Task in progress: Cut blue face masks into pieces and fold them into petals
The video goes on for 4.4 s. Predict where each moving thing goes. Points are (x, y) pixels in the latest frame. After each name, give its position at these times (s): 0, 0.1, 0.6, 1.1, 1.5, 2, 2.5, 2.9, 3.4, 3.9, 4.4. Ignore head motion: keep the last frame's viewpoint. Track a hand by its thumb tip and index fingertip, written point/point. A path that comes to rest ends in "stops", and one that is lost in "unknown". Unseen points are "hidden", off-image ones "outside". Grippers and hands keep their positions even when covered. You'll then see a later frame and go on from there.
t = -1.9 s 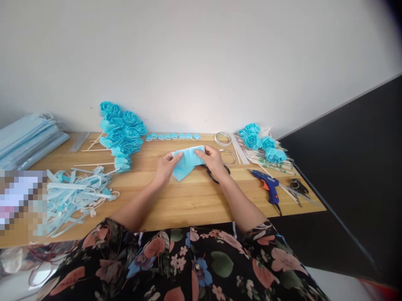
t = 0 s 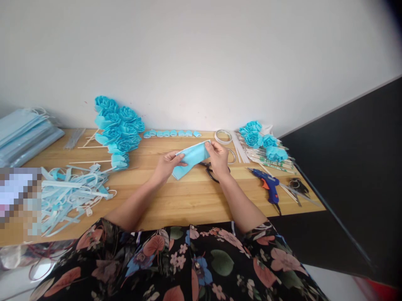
left hand: (187, 154)/(187, 155) (187, 155)/(187, 156) (189, 156)/(188, 157) (189, 157)/(188, 158) (189, 157)/(188, 158) (189, 157)/(188, 159) (193, 162)/(192, 165) (192, 160)/(191, 161) (190, 158)/(189, 159) (190, 158)/(187, 157) (186, 156)/(185, 157)

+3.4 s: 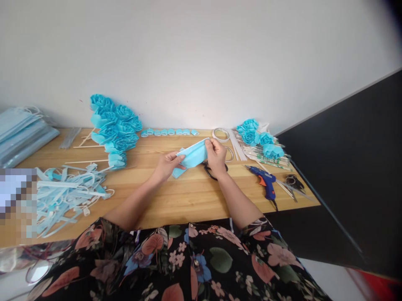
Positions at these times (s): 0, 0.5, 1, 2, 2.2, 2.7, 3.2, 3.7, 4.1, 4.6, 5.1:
blue and white face mask piece: (193, 155) (194, 155) (192, 154) (193, 150) (188, 143) (191, 144) (181, 149) (170, 148) (176, 148) (179, 152) (184, 145)
left hand: (188, 156)/(187, 158) (188, 156)/(185, 155) (184, 154)/(183, 155) (181, 151)/(179, 155) (178, 147)/(176, 150) (185, 155)/(183, 156) (178, 147)/(180, 148) (173, 145)/(171, 146) (169, 143)/(168, 154) (165, 141)/(166, 145) (169, 132)/(166, 145)
right hand: (207, 140)/(208, 150) (208, 140)/(207, 148) (207, 140)/(207, 150) (208, 139)/(201, 142) (212, 142)/(192, 141) (199, 138)/(197, 140) (184, 141)/(185, 146) (175, 145)/(174, 141) (179, 145)/(180, 142) (193, 138)/(190, 143) (201, 135)/(207, 148)

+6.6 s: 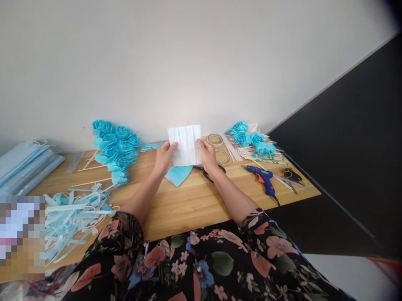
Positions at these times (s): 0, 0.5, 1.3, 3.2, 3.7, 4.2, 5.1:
blue and white face mask piece: (185, 145) (184, 147) (187, 153) (184, 147) stops
left hand: (179, 142)/(178, 145) (169, 141)/(166, 151) (176, 142)/(174, 151) (171, 140)/(177, 145) (172, 141)/(168, 151) (170, 140)/(169, 149) (173, 141)/(173, 144)

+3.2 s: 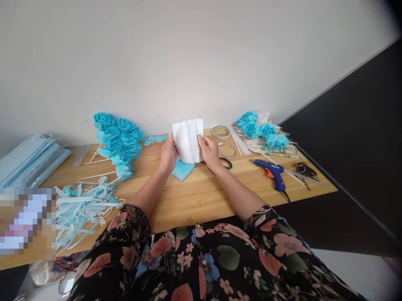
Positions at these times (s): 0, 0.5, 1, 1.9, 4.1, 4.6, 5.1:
blue and white face mask piece: (188, 140) (187, 139) (186, 138) (187, 138) (188, 158) (192, 148) (189, 155)
left hand: (174, 133)/(181, 138) (175, 134)/(171, 145) (173, 133)/(172, 142) (177, 134)/(176, 137) unknown
right hand: (199, 135)/(206, 147) (201, 134)/(207, 146) (201, 134)/(206, 146) (200, 135)/(205, 144) (191, 145)/(188, 142) (197, 137)/(198, 141) (193, 142)/(191, 141)

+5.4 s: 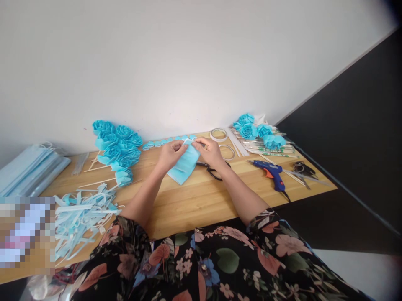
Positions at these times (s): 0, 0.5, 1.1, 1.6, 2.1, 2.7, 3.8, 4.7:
blue and white face mask piece: (188, 157) (194, 152) (196, 149) (196, 149) (196, 150) (190, 158) (179, 146) (189, 158)
left hand: (188, 145)/(185, 151) (192, 152)/(191, 153) (190, 152)/(186, 155) (190, 153)/(186, 157) (191, 154)/(186, 158) (192, 148)/(191, 151) (172, 137)/(171, 142) (192, 148)/(190, 149)
right hand: (192, 143)/(191, 145) (200, 136)/(199, 142) (207, 133)/(206, 139) (207, 133)/(206, 139) (207, 134)/(206, 139) (192, 146)/(190, 147) (178, 162)/(183, 164) (192, 144)/(191, 147)

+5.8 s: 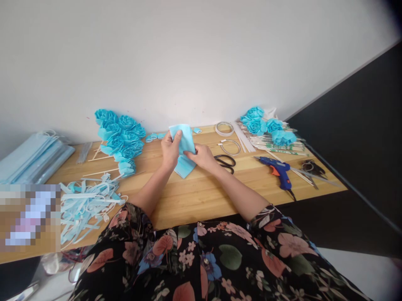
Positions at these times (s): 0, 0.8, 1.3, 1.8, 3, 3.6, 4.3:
blue and white face mask piece: (184, 139) (192, 146) (194, 150) (197, 154) (181, 140) (191, 149) (189, 147)
left hand: (180, 131)/(179, 139) (187, 138)/(185, 146) (192, 139)/(191, 142) (202, 145)/(197, 149) (176, 130)/(177, 137) (189, 139)/(189, 143) (194, 141)/(189, 143)
right hand: (184, 153)/(190, 156) (193, 139)/(197, 149) (204, 131)/(200, 132) (198, 136)/(200, 142) (182, 155)/(188, 159) (196, 135)/(194, 137) (201, 131)/(196, 139)

